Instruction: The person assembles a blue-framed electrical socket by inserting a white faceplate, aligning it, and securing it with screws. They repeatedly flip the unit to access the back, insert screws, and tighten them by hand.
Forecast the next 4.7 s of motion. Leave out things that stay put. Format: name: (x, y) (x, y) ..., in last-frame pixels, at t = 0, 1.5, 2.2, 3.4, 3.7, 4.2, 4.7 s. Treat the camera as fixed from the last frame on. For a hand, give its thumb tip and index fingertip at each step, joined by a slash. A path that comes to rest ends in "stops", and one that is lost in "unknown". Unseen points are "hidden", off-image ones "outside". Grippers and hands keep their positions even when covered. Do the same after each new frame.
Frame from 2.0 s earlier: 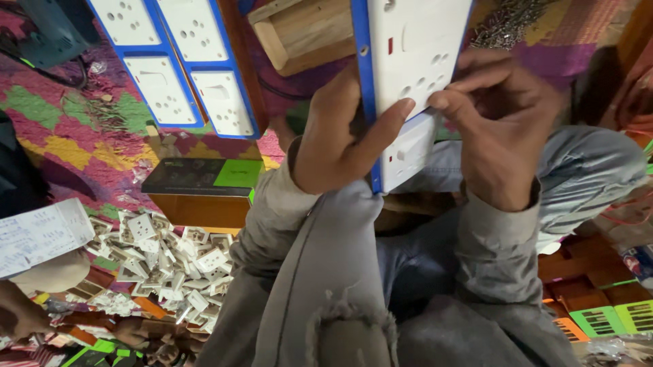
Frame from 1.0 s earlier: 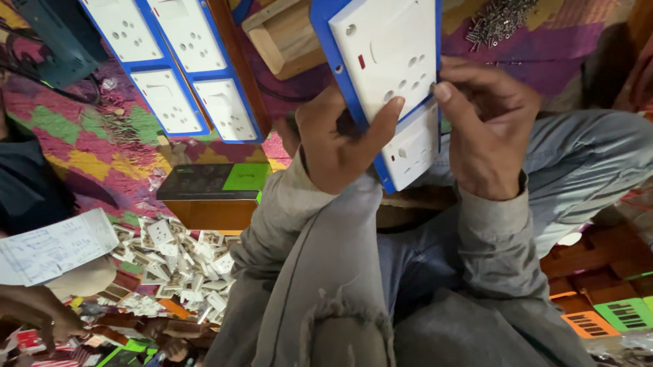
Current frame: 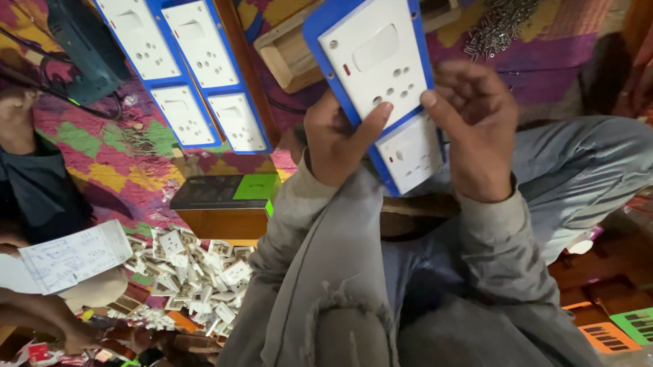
blue socket panel with two white faceplates: (386, 97) (406, 129) (274, 33) (341, 37) (347, 31) (350, 32) (354, 30)
left hand: (383, 111)/(376, 85) (369, 159)/(389, 107) (245, 105)/(316, 53) (296, 86)/(354, 75) (305, 80)/(362, 72) (301, 86)/(367, 78) (302, 86)/(363, 70)
right hand: (437, 101)/(444, 79) (608, 91)/(578, 90) (538, 19)/(543, 3) (411, 56)/(399, 43) (403, 54)/(391, 40) (403, 42)/(412, 35) (415, 52)/(435, 38)

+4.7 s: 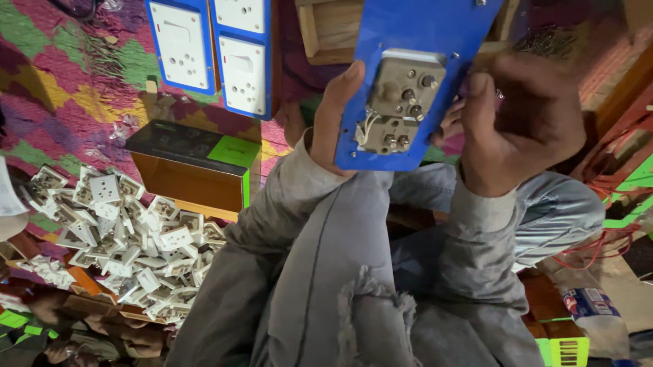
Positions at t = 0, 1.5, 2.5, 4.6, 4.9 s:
blue socket panel with two white faceplates: (423, 29) (421, 29) (423, 49) (350, 109) (338, 108)
left hand: (354, 64)/(412, 70) (351, 70)/(400, 75) (355, 93)/(399, 85) (380, 153)/(390, 113) (365, 161)/(371, 132)
right hand: (481, 71)/(505, 65) (439, 93)/(462, 69) (445, 107)/(464, 86) (529, 92)/(554, 83) (523, 117)/(522, 111)

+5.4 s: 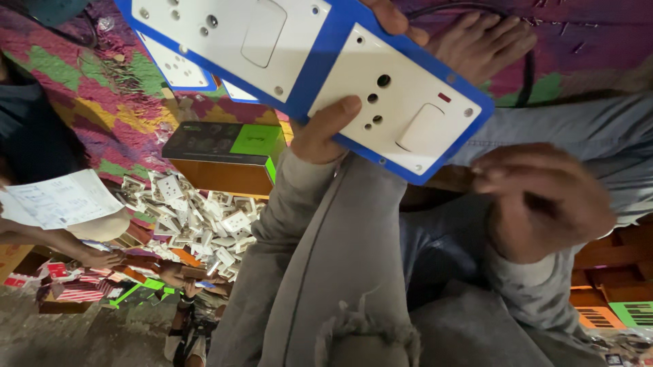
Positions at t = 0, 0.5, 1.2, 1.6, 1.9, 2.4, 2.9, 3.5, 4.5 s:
blue socket panel with two white faceplates: (306, 59) (296, 72) (289, 70) (290, 63) (287, 55) (277, 55) (269, 57) (266, 65) (205, 38)
small metal screw: (475, 171) (431, 178) (423, 152) hidden hidden hidden hidden hidden hidden
left hand: (350, 108)/(357, 68) (356, 126)/(351, 102) (351, 145)/(366, 115) (358, 111)/(363, 32) (346, 93)/(347, 38) (377, 83)/(353, 65) (351, 88)/(341, 80) (289, 86)/(313, 31) (293, 96)/outside
right hand: (490, 160)/(498, 162) (458, 178)/(449, 174) (442, 149)/(439, 143) (416, 151)/(435, 138) (410, 158)/(428, 129) (440, 143)/(439, 105) (435, 139)/(426, 117) (482, 118)/(480, 96) (495, 131)/(464, 78)

